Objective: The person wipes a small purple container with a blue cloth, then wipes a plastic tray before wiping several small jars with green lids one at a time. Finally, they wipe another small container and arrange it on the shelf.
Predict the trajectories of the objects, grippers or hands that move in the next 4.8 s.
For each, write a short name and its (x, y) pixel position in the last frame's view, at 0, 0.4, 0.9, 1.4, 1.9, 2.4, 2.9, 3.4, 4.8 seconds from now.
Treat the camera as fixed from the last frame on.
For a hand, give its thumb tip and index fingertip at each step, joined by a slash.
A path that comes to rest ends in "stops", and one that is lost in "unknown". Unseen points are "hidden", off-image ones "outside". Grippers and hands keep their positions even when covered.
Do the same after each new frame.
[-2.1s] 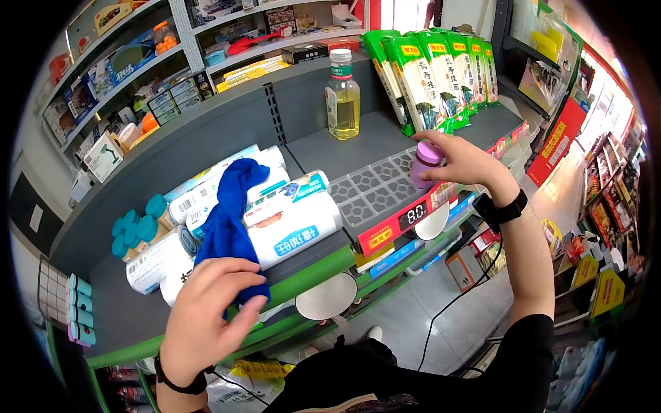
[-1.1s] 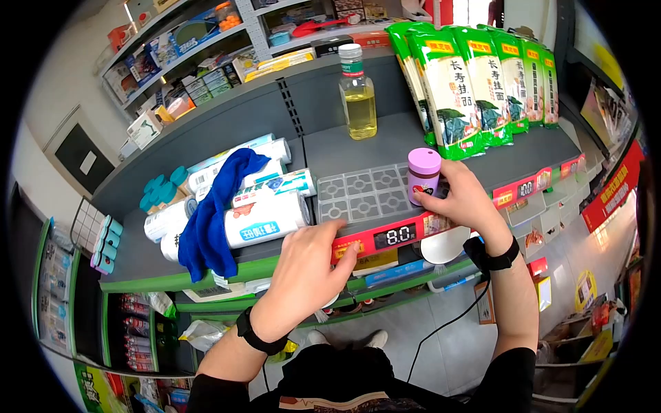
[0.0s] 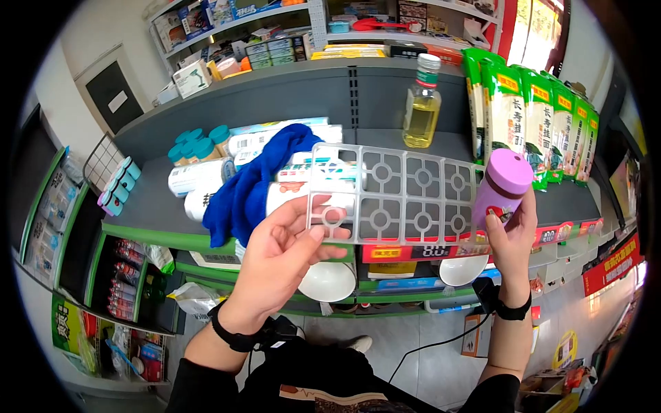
small purple container: (502, 190) (380, 155) (144, 142) (180, 129) (181, 132) (165, 132) (174, 153) stops
clear plastic grid tray: (398, 197) (261, 228) (166, 254) (159, 255) (162, 253) (160, 257) (157, 259) (168, 265) (227, 327)
blue cloth: (253, 186) (253, 186) (253, 186) (253, 186) (253, 186) (253, 186) (253, 186) (253, 186) (204, 336)
left hand: (319, 228)/(328, 194) (171, 250)/(182, 239) (120, 264)/(126, 258) (118, 262)/(124, 257) (120, 257)/(126, 251) (119, 260)/(124, 254) (118, 266)/(123, 260) (125, 260)/(130, 257) (186, 354)/(184, 328)
right hand: (485, 213)/(504, 176) (357, 195)/(382, 142) (131, 155)/(148, 142) (167, 143)/(185, 127) (166, 149)/(190, 128) (155, 142)/(167, 116) (164, 157)/(175, 131) (182, 224)/(184, 191) (191, 344)/(182, 325)

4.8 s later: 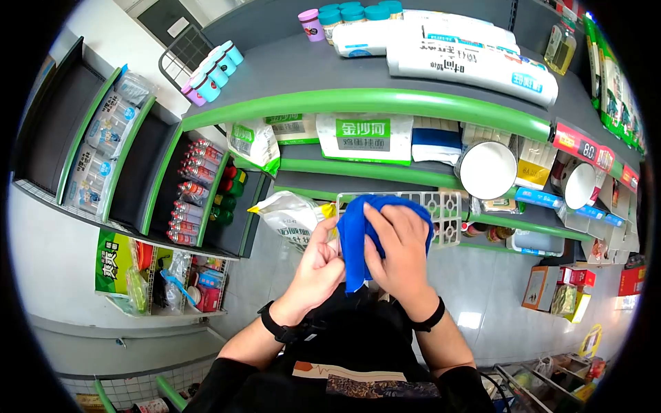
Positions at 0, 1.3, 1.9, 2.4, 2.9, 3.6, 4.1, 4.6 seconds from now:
clear plastic grid tray: (399, 218) (285, 234) (237, 221) (239, 217) (243, 216) (231, 188) (239, 192) (236, 188)
blue cloth: (376, 229) (241, 230) (209, 219) (213, 210) (212, 206) (219, 202) (225, 209) (228, 206)
left hand: (344, 259)/(345, 220) (255, 245)/(266, 214) (225, 227)/(238, 204) (219, 211)/(235, 195) (215, 199)/(237, 192) (199, 185)/(226, 175) stops
right hand: (365, 240)/(366, 208) (262, 223)/(244, 204) (236, 211)/(228, 194) (238, 199)/(233, 187) (216, 216)/(211, 201) (225, 226)/(218, 214) (221, 235)/(215, 223) (221, 237)/(215, 225)

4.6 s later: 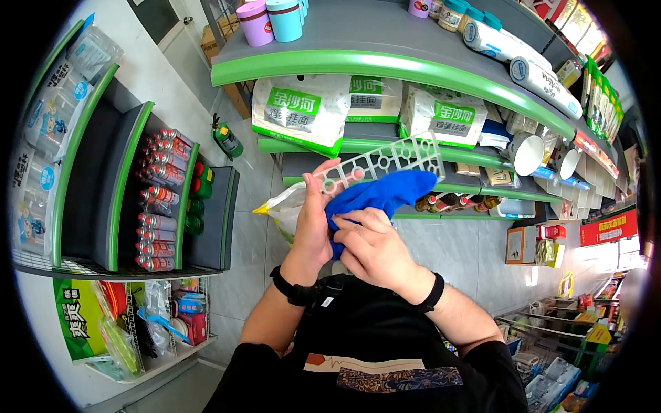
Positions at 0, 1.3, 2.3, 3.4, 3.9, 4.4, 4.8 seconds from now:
clear plastic grid tray: (380, 172) (373, 173) (365, 174) (378, 184) (383, 184) (385, 190) (377, 187)
blue cloth: (372, 200) (370, 203) (360, 209) (372, 206) (366, 199) (365, 202) (370, 206)
left hand: (301, 172)/(338, 162) (302, 174)/(334, 162) (293, 177)/(325, 160) (319, 182)/(350, 173) (326, 180)/(360, 173) (329, 186)/(361, 178) (323, 187)/(352, 173)
right hand: (345, 252)/(339, 237) (360, 229)/(358, 214) (361, 241)/(352, 221) (378, 220)/(374, 201) (374, 211)/(368, 196) (370, 214)/(368, 199) (375, 220)/(370, 208)

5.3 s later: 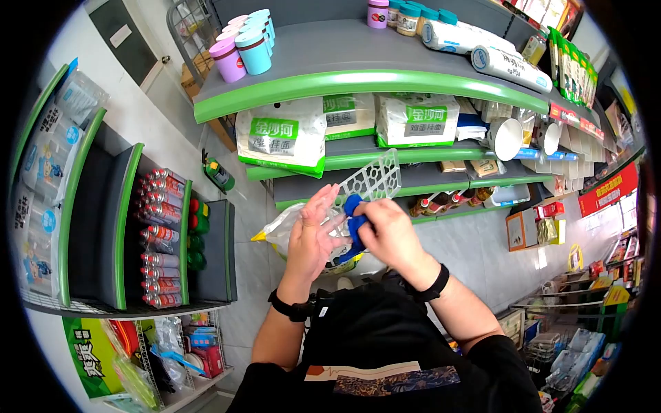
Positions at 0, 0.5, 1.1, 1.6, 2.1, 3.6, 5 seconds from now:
clear plastic grid tray: (356, 194) (361, 204) (360, 211) (353, 214) (358, 221) (398, 207) (494, 214)
blue cloth: (354, 223) (361, 212) (358, 214) (358, 211) (372, 208) (411, 222) (492, 234)
left hand: (301, 205)/(329, 188) (308, 214)/(340, 190) (309, 208)/(346, 193) (300, 207)/(341, 194) (303, 211)/(345, 198) (346, 206)/(380, 190) (485, 215)/(473, 199)
right hand: (366, 223)/(360, 212) (370, 220)/(362, 203) (366, 223)/(359, 208) (363, 227)/(355, 214) (376, 222)/(374, 207) (416, 229)/(413, 210) (494, 244)/(492, 232)

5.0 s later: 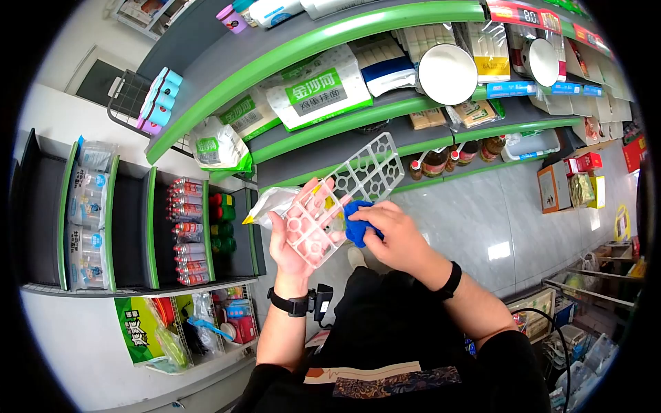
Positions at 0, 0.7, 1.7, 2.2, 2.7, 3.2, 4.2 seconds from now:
clear plastic grid tray: (342, 196) (349, 206) (351, 220) (355, 222) (362, 221) (371, 221) (366, 228)
blue cloth: (358, 221) (395, 205) (400, 233) (395, 226) (405, 220) (417, 218) (409, 197)
left hand: (267, 210)/(316, 181) (266, 210)/(321, 184) (265, 220)/(322, 195) (266, 221)/(324, 196) (275, 220)/(331, 197) (282, 218)/(340, 196) (290, 218)/(347, 196)
right hand: (366, 232)/(356, 218) (387, 238)/(380, 209) (411, 233)/(406, 216) (402, 236)/(396, 218) (411, 238)/(405, 218) (423, 231)/(418, 214) (414, 215)/(409, 199)

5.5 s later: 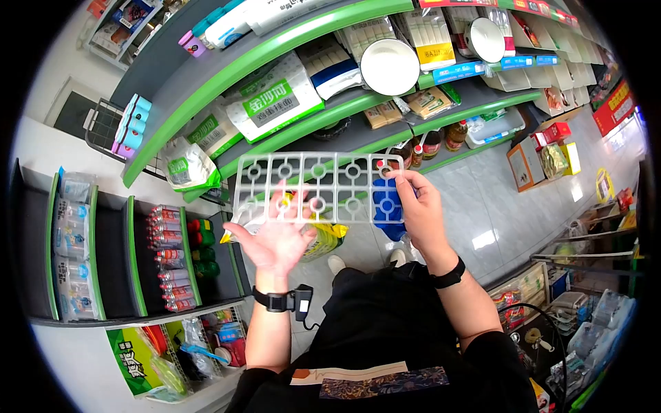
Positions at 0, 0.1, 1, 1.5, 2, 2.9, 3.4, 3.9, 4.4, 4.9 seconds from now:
clear plastic grid tray: (319, 189) (321, 182) (264, 176) (272, 170) (292, 161) (252, 155) (201, 155) (170, 178) (160, 185) (160, 179)
blue cloth: (389, 208) (389, 204) (348, 193) (378, 207) (361, 208) (309, 214) (243, 206) (209, 214) (206, 227) (206, 231)
left hand: (225, 220)/(284, 181) (243, 227)/(296, 182) (306, 197)/(315, 168) (311, 197)/(323, 169) (318, 186)/(332, 164) (263, 181)/(283, 154) (211, 180)/(227, 148) (167, 198)/(192, 160) (157, 211)/(183, 168) (152, 205)/(182, 162)
right hand: (394, 177)/(385, 176) (395, 175)/(387, 173) (352, 209)/(344, 185) (354, 218)/(344, 198) (361, 219)/(360, 199) (309, 215)/(298, 202) (246, 206)/(236, 194) (215, 223)/(202, 212) (212, 232)/(201, 224) (214, 232)/(199, 224)

